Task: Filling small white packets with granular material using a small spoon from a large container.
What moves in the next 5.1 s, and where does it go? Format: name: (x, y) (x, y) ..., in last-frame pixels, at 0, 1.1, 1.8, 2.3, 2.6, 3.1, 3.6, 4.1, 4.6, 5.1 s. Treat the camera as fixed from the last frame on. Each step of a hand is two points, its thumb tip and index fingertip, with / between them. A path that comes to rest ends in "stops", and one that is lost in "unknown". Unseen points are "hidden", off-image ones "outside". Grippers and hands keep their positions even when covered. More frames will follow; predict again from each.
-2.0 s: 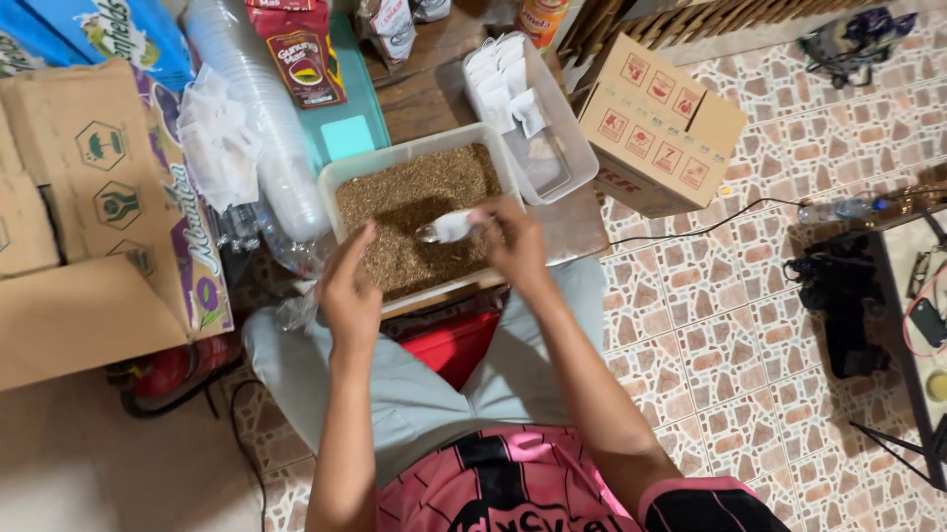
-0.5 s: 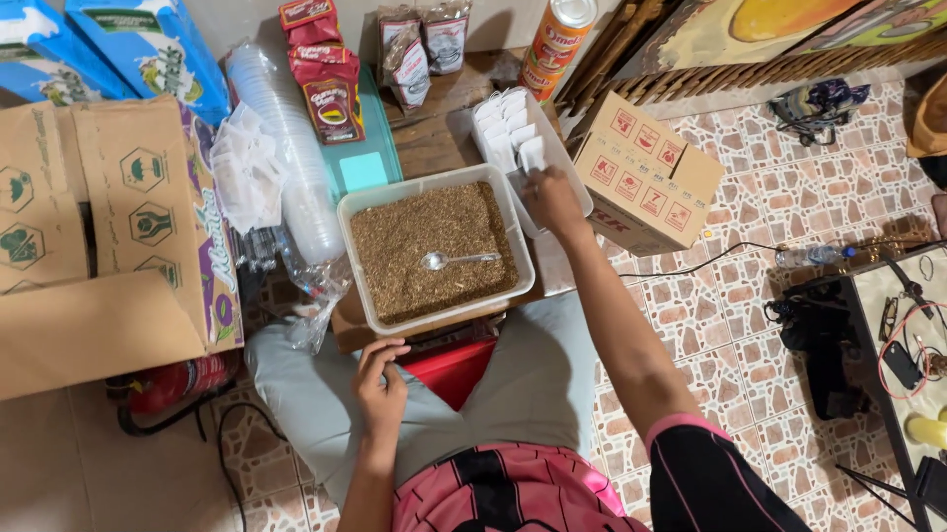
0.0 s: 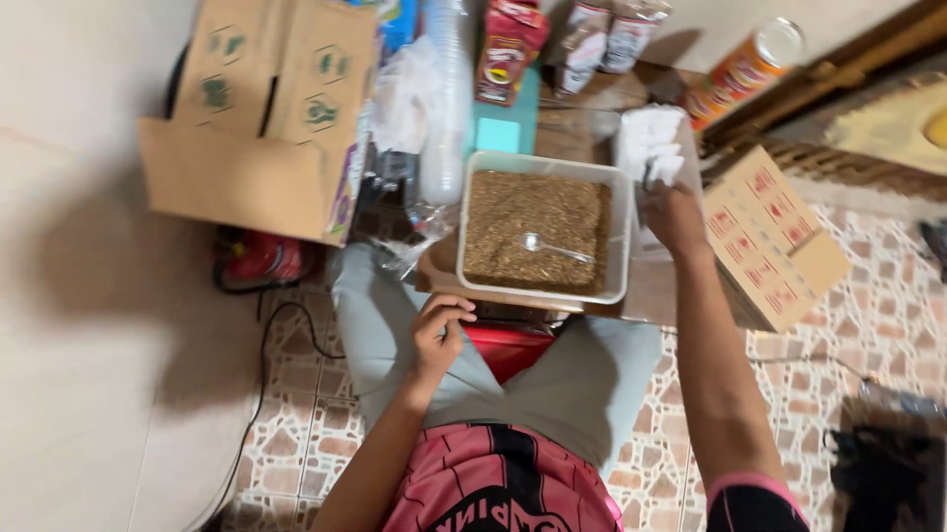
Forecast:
small white packet: hidden hidden (534, 262) (522, 281) (521, 271) (525, 269) (520, 285) (518, 278) (497, 249) (498, 253)
left hand: (453, 306)/(477, 319) (382, 97)/(380, 111) (517, 276)/(522, 276) (516, 273)/(521, 262) (517, 269)/(517, 259) (515, 277)/(521, 273) (518, 288)/(545, 263) (524, 279)/(534, 264) (513, 251)/(502, 223) (512, 250)/(499, 223)
right hand: (641, 205)/(648, 195) (583, 340)/(585, 370) (556, 260)/(553, 237) (524, 280)/(527, 274) (536, 267)/(548, 254) (523, 274)/(525, 272) (528, 290)/(529, 285) (529, 281)/(528, 276) (581, 256)/(583, 249) (585, 261)/(586, 257)

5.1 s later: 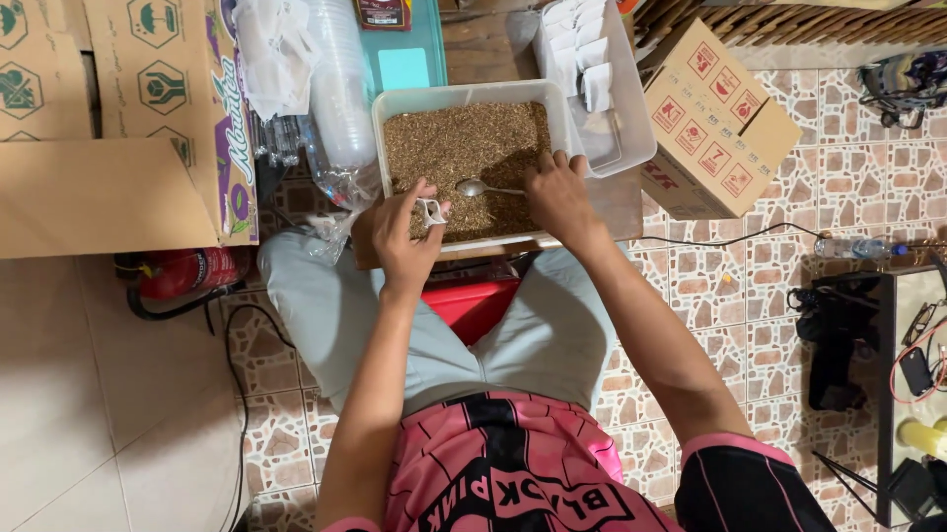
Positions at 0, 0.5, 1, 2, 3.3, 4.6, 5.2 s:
small white packet: (432, 213) (428, 212) (430, 211) (447, 200) (442, 203) stops
small metal spoon: (493, 189) (516, 161) (495, 179) (505, 207) (481, 192) (513, 166) (502, 186)
left hand: (448, 205)/(423, 180) (444, 205)/(419, 180) (441, 210)/(418, 180) (448, 211)/(448, 179) (453, 213)/(443, 180) stops
right hand: (534, 193)/(535, 188) (548, 159)/(552, 161) (527, 183)/(520, 183) (554, 209)/(563, 182) (508, 181)/(507, 142) (557, 163)/(569, 135) (553, 170)/(564, 141)

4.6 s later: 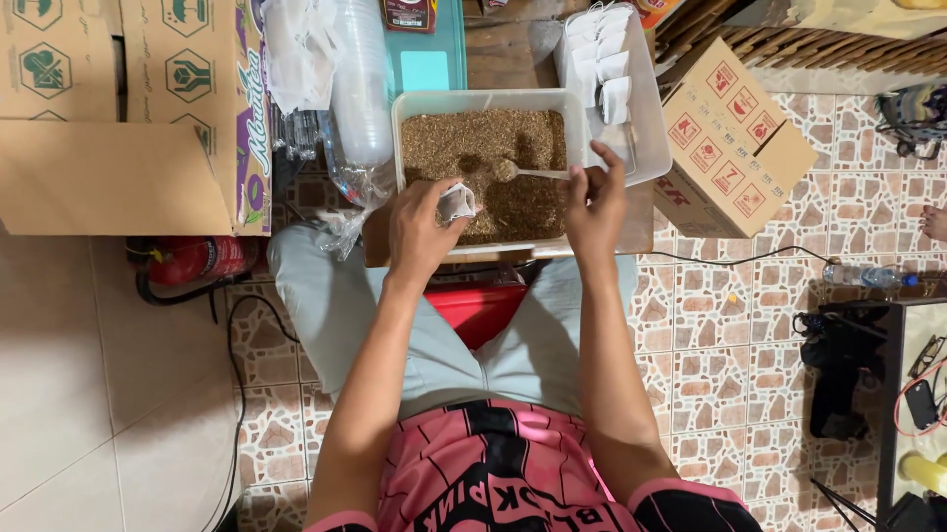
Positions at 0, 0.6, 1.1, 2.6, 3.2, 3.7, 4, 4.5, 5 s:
small metal spoon: (533, 173) (520, 192) (512, 200) (552, 210) (542, 214) stops
right hand: (576, 172)/(591, 146) (573, 179)/(586, 151) (545, 189)/(556, 157) (588, 208)/(596, 184) (582, 207)/(599, 224) (329, 87)/(257, 49) (421, 129)/(383, 38) (658, 148)/(661, 82) (518, 191)/(527, 191)

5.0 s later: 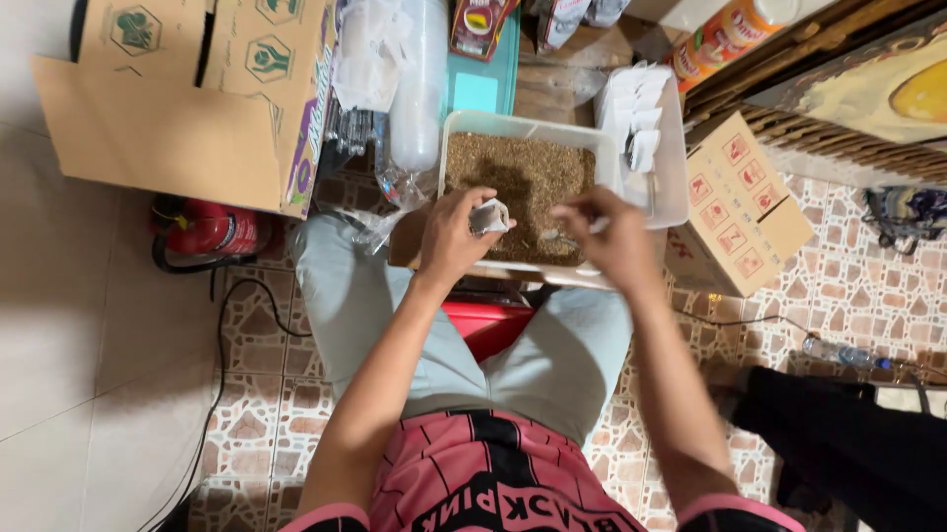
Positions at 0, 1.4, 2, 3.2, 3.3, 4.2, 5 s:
small metal spoon: (562, 235) (562, 235) (562, 235) (543, 219) (556, 219) (539, 207) (574, 215)
right hand: (553, 213)/(561, 214) (507, 225)/(508, 225) (560, 194)/(564, 178) (573, 210)/(563, 239) (589, 207)/(575, 238) (574, 183)/(568, 232) (628, 205)/(606, 236)

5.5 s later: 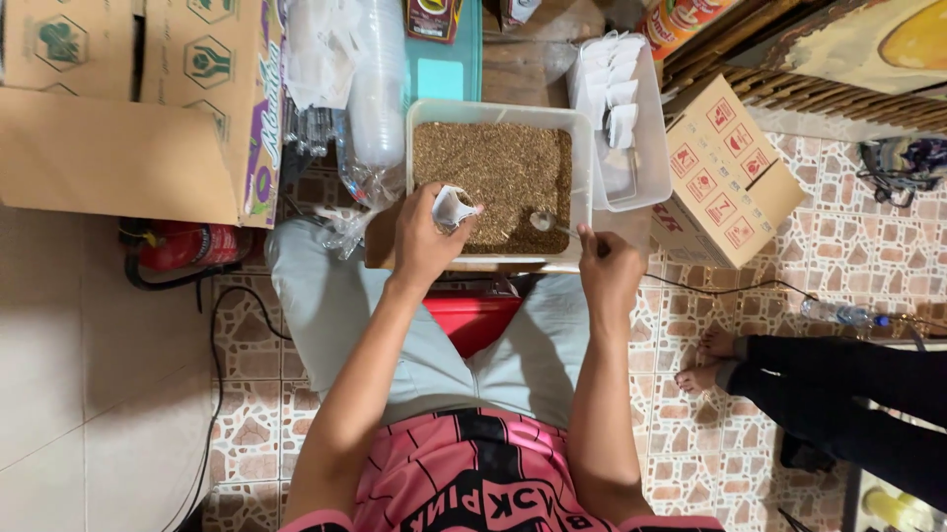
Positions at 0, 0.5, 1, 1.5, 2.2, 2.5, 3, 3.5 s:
small white packet: (453, 208) (500, 218) (519, 215) (497, 224) (488, 217) (486, 221) (498, 216) (499, 213)
left hand: (469, 221)/(449, 194) (524, 222)/(500, 197) (484, 215)/(469, 170) (487, 221)/(494, 215) (472, 216)/(478, 212) (470, 216)/(474, 214) (450, 213)/(473, 196) (453, 225)/(476, 185)
right hand: (579, 228)/(585, 243) (507, 230)/(522, 212) (537, 217)/(541, 218) (512, 226)/(516, 223) (502, 235)/(549, 187) (503, 231)/(552, 186) (516, 218)/(514, 216) (517, 214)/(515, 211)

